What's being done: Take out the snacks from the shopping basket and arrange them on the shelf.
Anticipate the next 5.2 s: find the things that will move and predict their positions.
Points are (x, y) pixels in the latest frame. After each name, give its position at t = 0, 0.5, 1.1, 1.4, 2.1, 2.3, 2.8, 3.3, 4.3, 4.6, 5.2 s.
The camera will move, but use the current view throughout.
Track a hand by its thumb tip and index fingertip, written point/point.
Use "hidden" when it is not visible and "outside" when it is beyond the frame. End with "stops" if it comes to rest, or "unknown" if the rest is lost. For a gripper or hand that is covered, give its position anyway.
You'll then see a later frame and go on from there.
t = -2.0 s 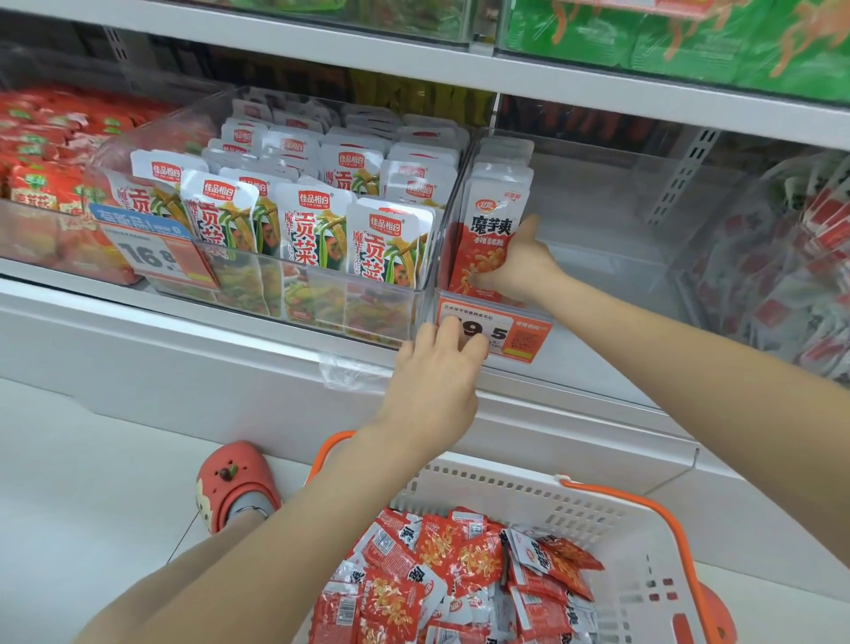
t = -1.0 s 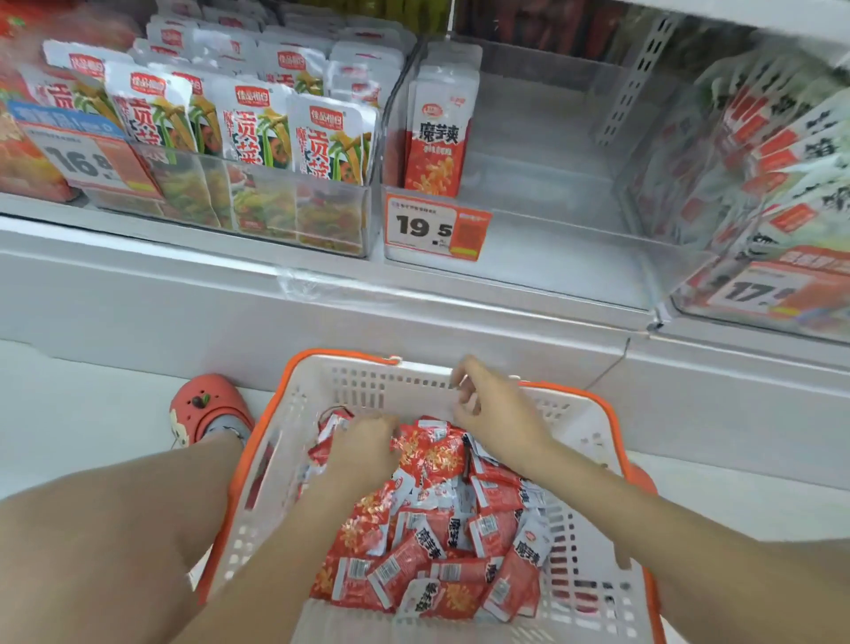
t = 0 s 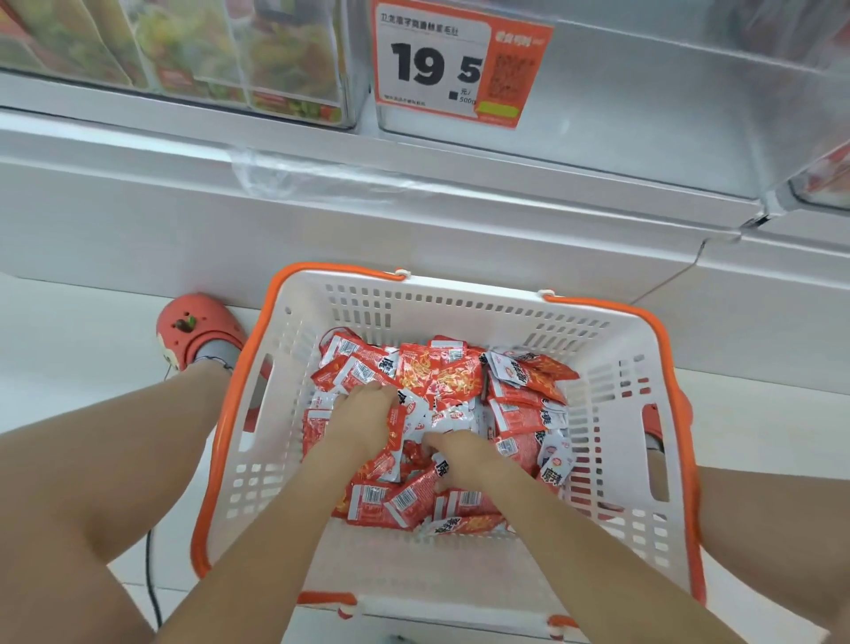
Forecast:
red and white konjac snack packets: (417, 491) (430, 370) (464, 204) (480, 242) (522, 231) (537, 221) (518, 212) outside outside outside outside
left hand: (371, 413)/(392, 393) (406, 336)/(430, 393) (498, 250)/(509, 197) (501, 292)/(519, 243) (556, 281)/(534, 243) (555, 344)/(583, 295) (555, 296)/(568, 273) (476, 176)/(472, 126) (421, 149)/(438, 85) (426, 168)/(445, 109) (437, 163)/(461, 109)
right hand: (437, 482)/(429, 449) (462, 359)/(459, 357) (538, 250)/(523, 250) (585, 179)/(579, 181) (526, 201)/(526, 172) (548, 173)/(535, 150) (513, 215)/(522, 128) outside (432, 20)/outside (426, 32)/outside (430, 6)/outside

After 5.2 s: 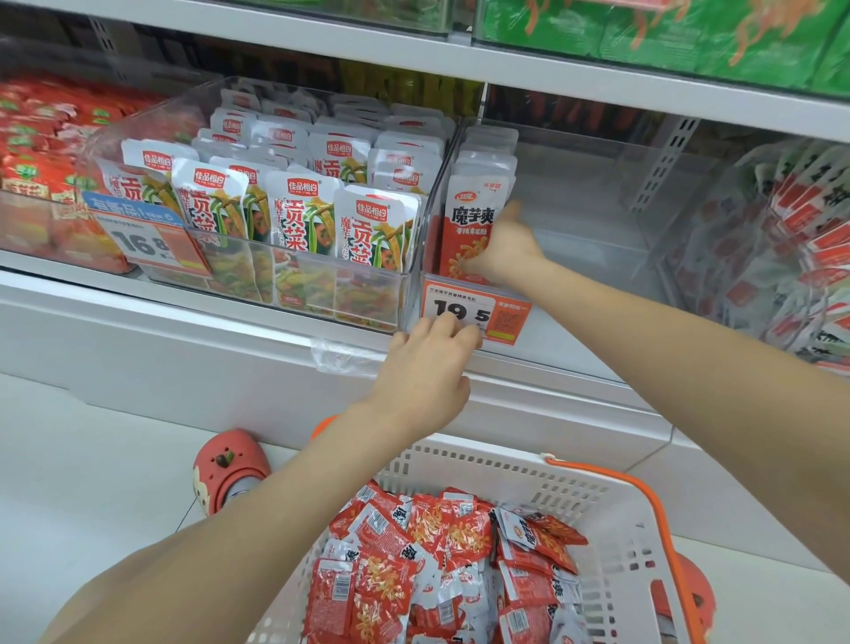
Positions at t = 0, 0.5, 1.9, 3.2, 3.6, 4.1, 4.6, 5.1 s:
red and white konjac snack packets: hidden hidden hidden (490, 495) (514, 506) (562, 465) (518, 398) (552, 408)
left hand: (459, 365)/(476, 331) (459, 365)/(479, 326) (405, 532)/(417, 512) (398, 515)/(397, 499) (507, 501)/(497, 501) (533, 508)/(559, 491) (519, 357)/(565, 392) (563, 491)/(585, 444)
right hand: (457, 261)/(496, 216) (449, 264)/(502, 207) (496, 557)/(497, 525) (473, 503)/(478, 497) (510, 483)/(508, 471) (591, 444)/(562, 425) (545, 425)/(526, 392) (550, 385)/(533, 372)

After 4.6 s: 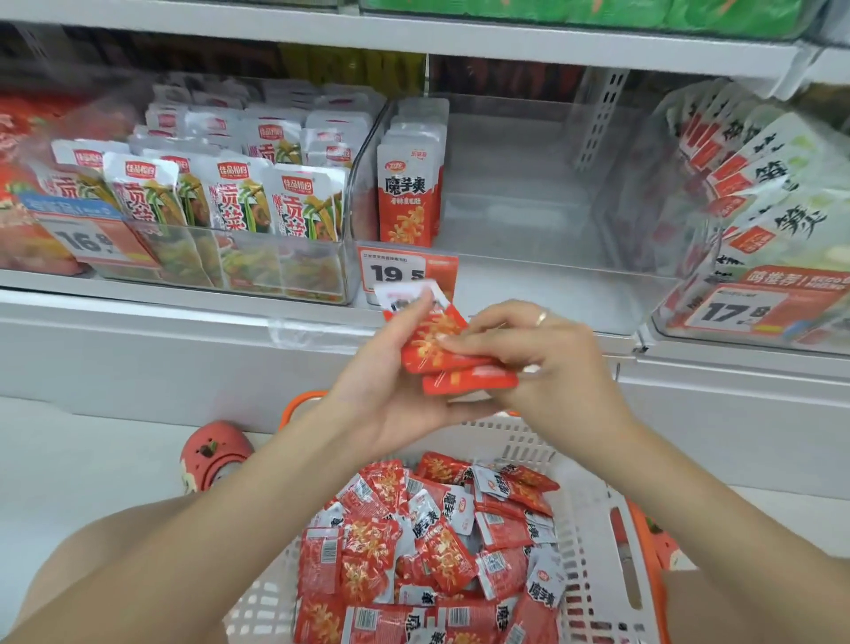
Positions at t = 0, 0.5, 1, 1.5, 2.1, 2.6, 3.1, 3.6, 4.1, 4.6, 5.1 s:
red and white konjac snack packets: (438, 339) (472, 345) (473, 360) (469, 326) (402, 196) (405, 200) (406, 216) (402, 199) (405, 210) (408, 230) (408, 230)
left hand: (437, 302)/(485, 331) (487, 418)/(505, 375) (488, 442)/(515, 406) (492, 390)/(498, 368) (397, 302)/(404, 286) (392, 304)/(403, 284) (392, 300)/(403, 283) (392, 302)/(403, 286) (393, 303)/(402, 284) (415, 385)/(425, 370) (382, 515)/(391, 508)
right hand: (462, 359)/(438, 330) (462, 322)/(455, 316) (458, 343)/(455, 328) (462, 321)/(456, 305) (403, 198)/(404, 181) (402, 210)/(430, 175) (396, 225)/(426, 201) (403, 210)/(417, 189) (397, 234)/(433, 198) (444, 288)/(465, 294) (469, 548)/(465, 525)

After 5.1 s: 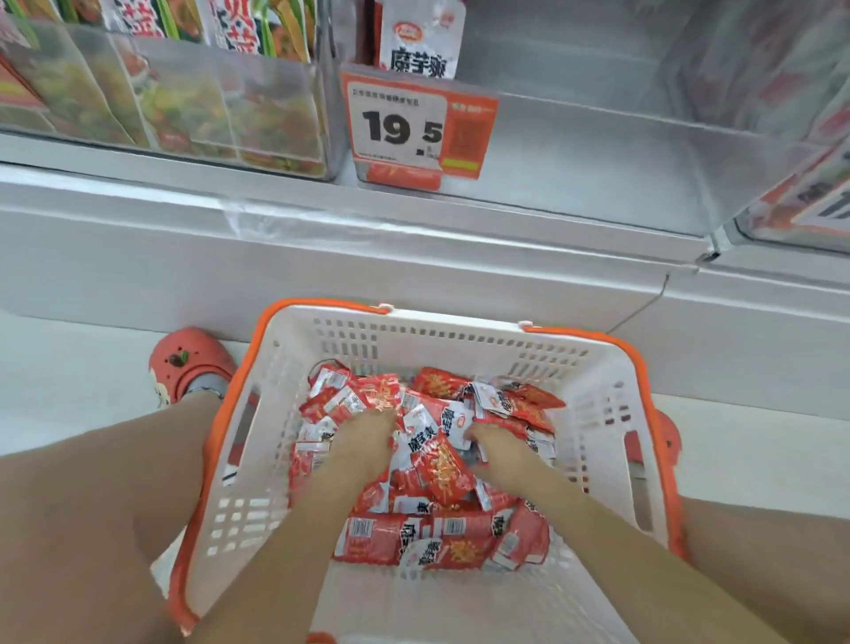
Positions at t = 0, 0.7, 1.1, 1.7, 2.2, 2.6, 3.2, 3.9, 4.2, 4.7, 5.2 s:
red and white konjac snack packets: (433, 458) (396, 434) (486, 420) (512, 313) (508, 300) (532, 311) (538, 316) (498, 329) (507, 337) (512, 320) (549, 128)
left hand: (377, 433)/(386, 425) (377, 439)/(362, 446) (455, 440)/(449, 370) (487, 346)/(482, 287) (500, 244)/(494, 235) (526, 239)/(520, 241) (536, 317)/(533, 313) (521, 377)/(545, 343) (547, 411)/(563, 344) (545, 383)/(541, 369) (492, 272)/(485, 236)
right hand: (469, 465)/(465, 442) (404, 414)/(400, 421) (465, 394)/(471, 401) (647, 240)/(645, 242) (545, 242)/(552, 237) (588, 214)/(621, 239) (577, 215)/(602, 238) (492, 243)/(553, 175) (490, 244)/(537, 245) (487, 235)/(529, 230) (551, 124)/(569, 82)

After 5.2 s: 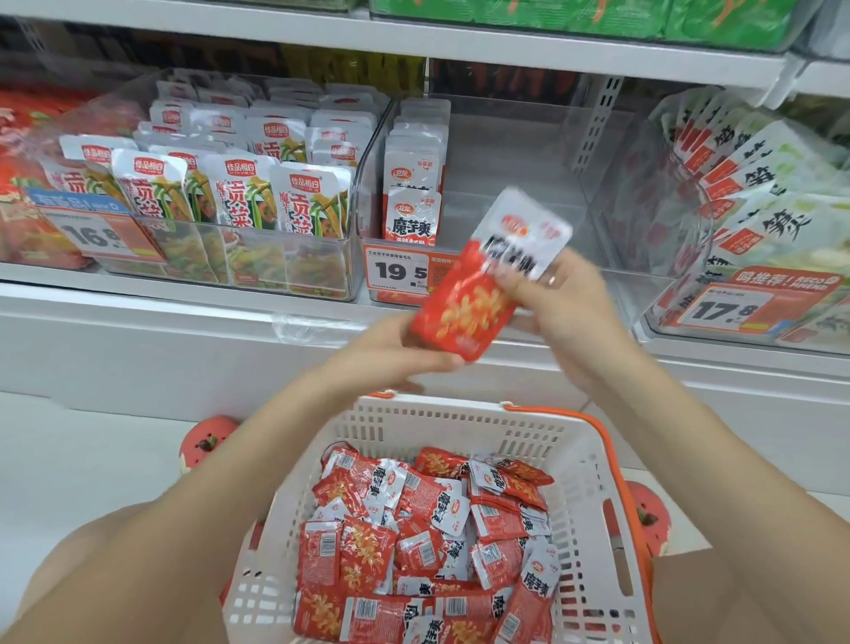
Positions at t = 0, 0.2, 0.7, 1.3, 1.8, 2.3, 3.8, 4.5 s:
red and white konjac snack packets: (489, 276) (519, 159) (420, 221) (414, 213) stops
left hand: (461, 364)/(457, 339) (401, 312)/(407, 283) (391, 310)/(398, 285) (387, 312)/(396, 285) (389, 314)/(405, 284) (388, 317)/(405, 284) (397, 333)/(413, 306) (369, 505)/(385, 485)
right hand: (489, 274)/(498, 251) (506, 159)/(525, 137) (406, 239)/(422, 226) (398, 240)/(416, 210) (388, 246)/(409, 228) (393, 241)/(426, 207) (420, 219)/(446, 202) (462, 517)/(455, 480)

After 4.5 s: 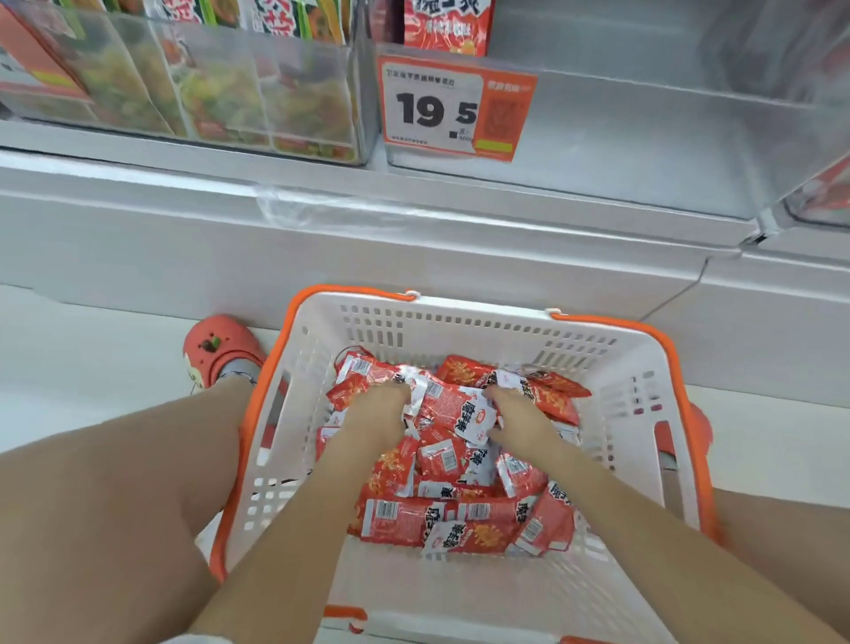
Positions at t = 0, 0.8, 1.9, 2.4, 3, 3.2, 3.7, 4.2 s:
red and white konjac snack packets: (454, 410) (471, 354) (592, 158) outside (445, 31) (438, 22) outside outside
left hand: (389, 416)/(406, 396) (398, 342)/(404, 375) (556, 216)/(566, 181) (456, 124)/(452, 124) (436, 132)/(440, 121) (436, 132)/(440, 119) (424, 176)/(437, 167) (391, 419)/(400, 408)
right hand: (489, 431)/(482, 392) (471, 381)/(470, 356) (555, 161)/(543, 142) outside (440, 74)/(473, 60) (422, 67)/(472, 46) (507, 7)/outside (481, 421)/(480, 397)

